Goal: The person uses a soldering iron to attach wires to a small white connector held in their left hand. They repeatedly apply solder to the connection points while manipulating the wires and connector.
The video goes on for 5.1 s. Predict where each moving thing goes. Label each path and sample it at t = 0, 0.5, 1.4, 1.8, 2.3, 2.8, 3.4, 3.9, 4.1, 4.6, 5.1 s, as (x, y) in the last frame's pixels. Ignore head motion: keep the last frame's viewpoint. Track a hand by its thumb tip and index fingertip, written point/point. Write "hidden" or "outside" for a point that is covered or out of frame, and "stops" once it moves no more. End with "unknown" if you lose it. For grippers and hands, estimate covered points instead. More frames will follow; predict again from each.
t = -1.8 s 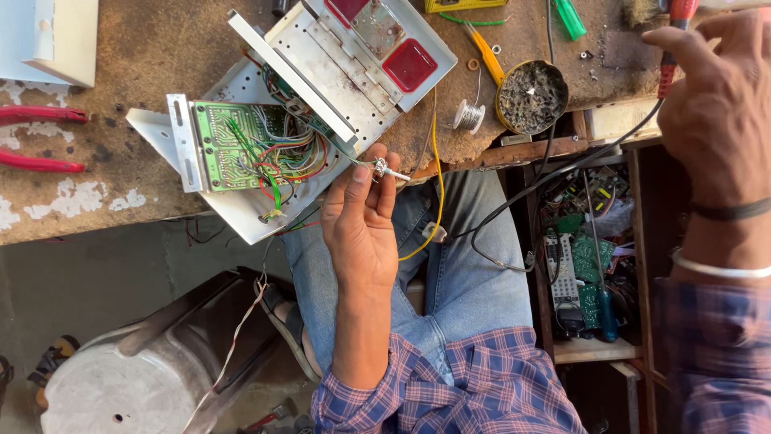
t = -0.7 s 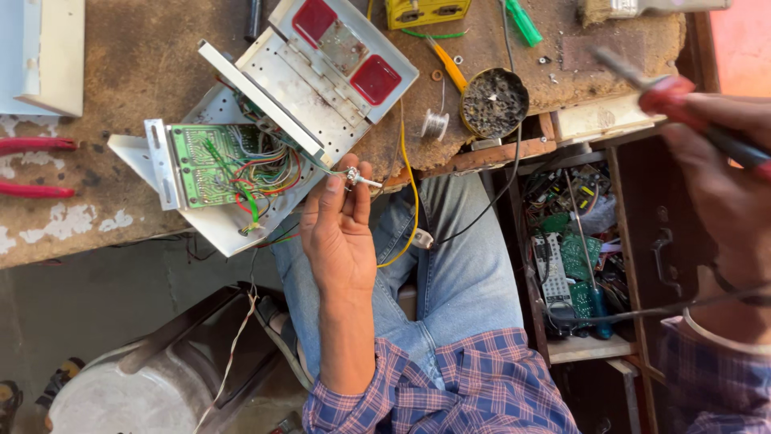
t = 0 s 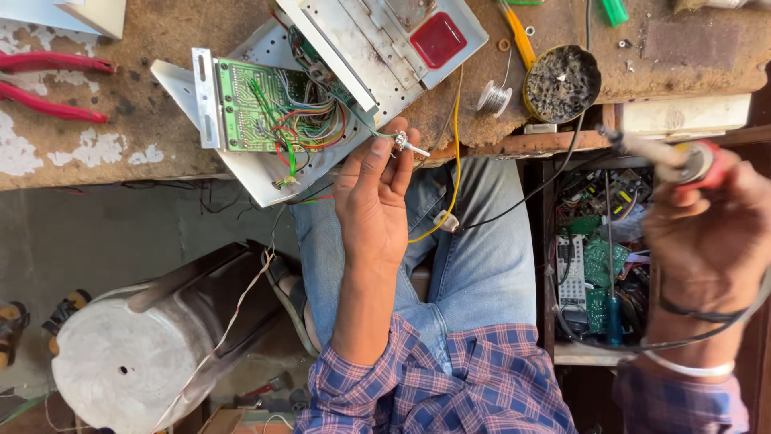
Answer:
red-handled soldering iron: (692, 164) (660, 146) (671, 189) (683, 201) (653, 213) (624, 216) (620, 216) (727, 193) (717, 193) (693, 194) (672, 195)
small metal connector with white shaft: (406, 143) (409, 146) (383, 166) (383, 166) (383, 166) (383, 166) (383, 166) (383, 166) (383, 166) (383, 166) (386, 174)
spool of solder wire: (494, 98) (494, 98) (494, 98) (499, 90) (457, 242) (490, 274) (492, 264) (475, 186) (469, 158) (456, 95) (456, 95)
left hand: (378, 145)/(387, 127) (382, 148)/(387, 129) (457, 234)/(362, 192) (519, 117)/(519, 71) (486, 213)/(493, 208) (535, 231)/(511, 224) (531, 217)/(511, 212) (540, 69)/(542, 44) (532, 48)/(542, 23) (382, 211)/(350, 195) (393, 179)/(362, 171)
right hand: (746, 173)/(720, 182) (669, 176)/(680, 148) (712, 209)/(688, 200) (725, 218)/(694, 213) (698, 227)/(668, 225) (668, 227)/(645, 226) (662, 226)/(639, 225) (743, 225)/(717, 221) (737, 230)/(726, 234) (704, 214)/(698, 219) (697, 211)/(684, 221)

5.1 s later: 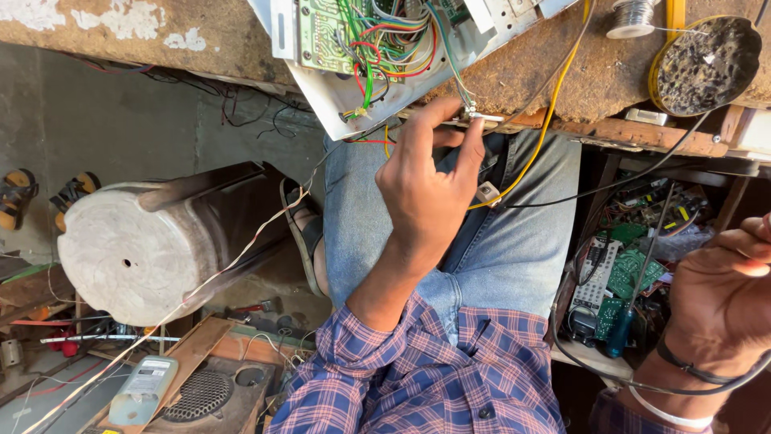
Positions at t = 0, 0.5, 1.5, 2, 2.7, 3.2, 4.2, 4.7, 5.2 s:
red-handled soldering iron: (767, 222) (764, 218) (650, 206) (649, 204) (610, 205) (566, 211) (644, 204) (621, 84) (575, 56)
small metal connector with white shaft: (475, 115) (487, 96) (485, 81) (485, 91) stops
left hand: (480, 123)/(452, 103) (487, 104)/(456, 61) (468, 90)/(451, 64) (471, 100)/(462, 91) (468, 97)/(452, 76) (468, 99)/(451, 77) (464, 97)/(456, 78) (472, 96)/(466, 83) (473, 97)/(469, 79)
right hand: outside outside/(768, 255) (688, 249)/(689, 236) (686, 240)/(689, 230) (614, 249)/(645, 222) (560, 252)/(585, 236) (640, 257)/(695, 219) (507, 122)/(549, 130) (498, 108)/(518, 114)

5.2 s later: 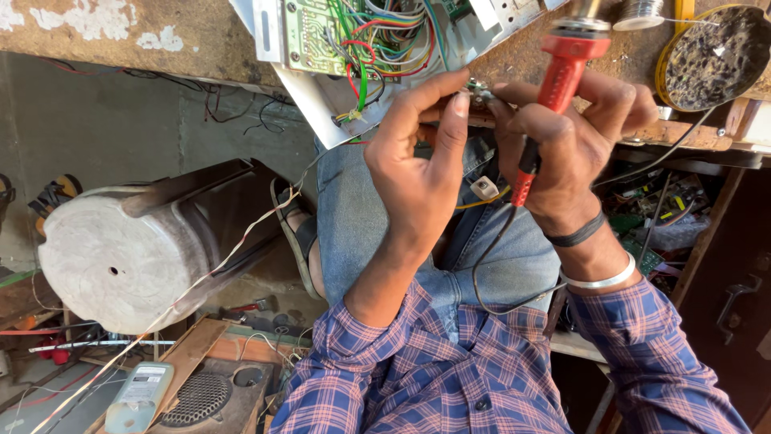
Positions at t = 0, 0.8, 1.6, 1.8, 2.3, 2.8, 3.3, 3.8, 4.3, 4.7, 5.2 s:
red-handled soldering iron: (571, 54) (590, 54) (582, 45) (581, 41) (588, 62) (638, 196) (592, 202) (576, 194) (576, 192) (583, 195) (574, 196)
right hand: (491, 110)/(512, 117) (502, 103)/(540, 121) (501, 100)/(530, 113) (509, 99)/(531, 107) (505, 141)/(535, 118) (634, 253)/(647, 215) (601, 240)/(612, 217) (582, 229)/(592, 205) (584, 233)/(599, 209) (591, 236)/(602, 212) (583, 234)/(596, 209)

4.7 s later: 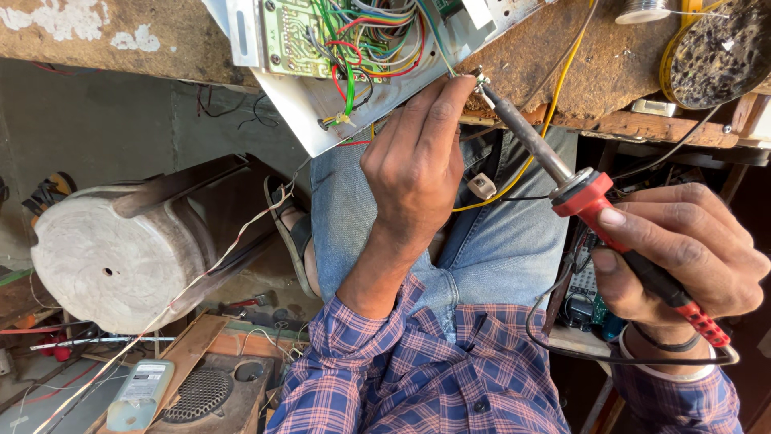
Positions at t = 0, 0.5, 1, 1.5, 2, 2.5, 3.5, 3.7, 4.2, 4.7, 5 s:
red-handled soldering iron: (583, 195) (574, 196) (570, 194) (581, 198) (568, 198) (563, 196) (644, 194) (638, 194) (681, 153) (597, 217) (566, 220)
right hand: (592, 238)/(603, 213) (583, 236)/(597, 210) (576, 234)/(592, 208) (589, 238)/(604, 214) (575, 236)/(590, 210) (569, 239)/(582, 213) (647, 240)/(676, 206) (647, 240)/(673, 209) (654, 249)/(714, 178) (604, 266)/(615, 230) (572, 264)/(578, 235)

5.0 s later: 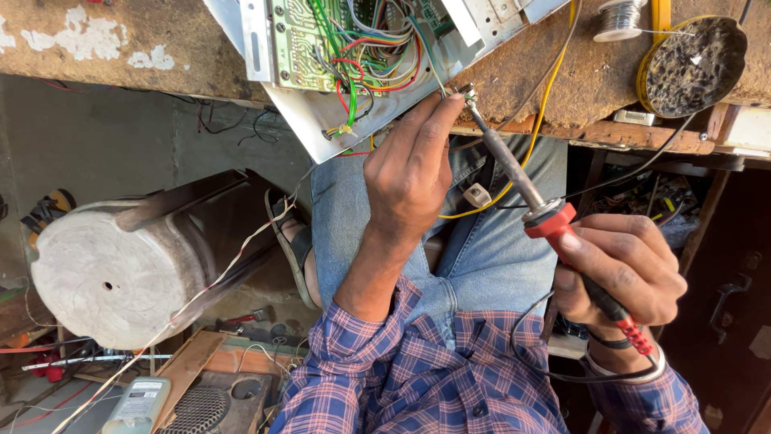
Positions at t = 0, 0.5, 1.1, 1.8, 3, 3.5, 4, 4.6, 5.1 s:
red-handled soldering iron: (551, 222) (532, 214) (531, 213) (557, 213) (601, 213) outside outside hidden hidden
small metal connector with white shaft: (470, 98) (467, 99) (467, 99) (467, 106) (468, 109) (475, 116) (482, 93) (475, 112) (470, 110)
left hand: (443, 126)/(454, 95) (442, 125)/(450, 96) (440, 125)/(449, 95) (440, 123)/(449, 93) (440, 123)/(448, 98) (454, 113)/(457, 109) (459, 92)/(462, 87) (446, 124)/(455, 99) (443, 127)/(448, 103)
right hand: (557, 263)/(562, 236) (537, 245)/(539, 224) (536, 242)/(535, 226) (563, 254)/(571, 229) (616, 261)/(625, 228) outside outside (545, 169)/(565, 148) (475, 137)/(499, 123)

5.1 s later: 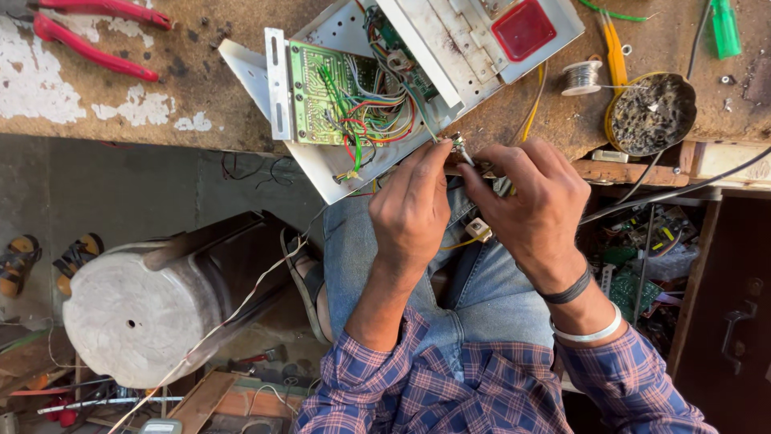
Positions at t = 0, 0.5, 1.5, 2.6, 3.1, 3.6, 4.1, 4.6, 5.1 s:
left hand: (438, 160)/(441, 140) (440, 169)/(434, 148) (442, 159)/(438, 144) (453, 152)/(453, 136) stops

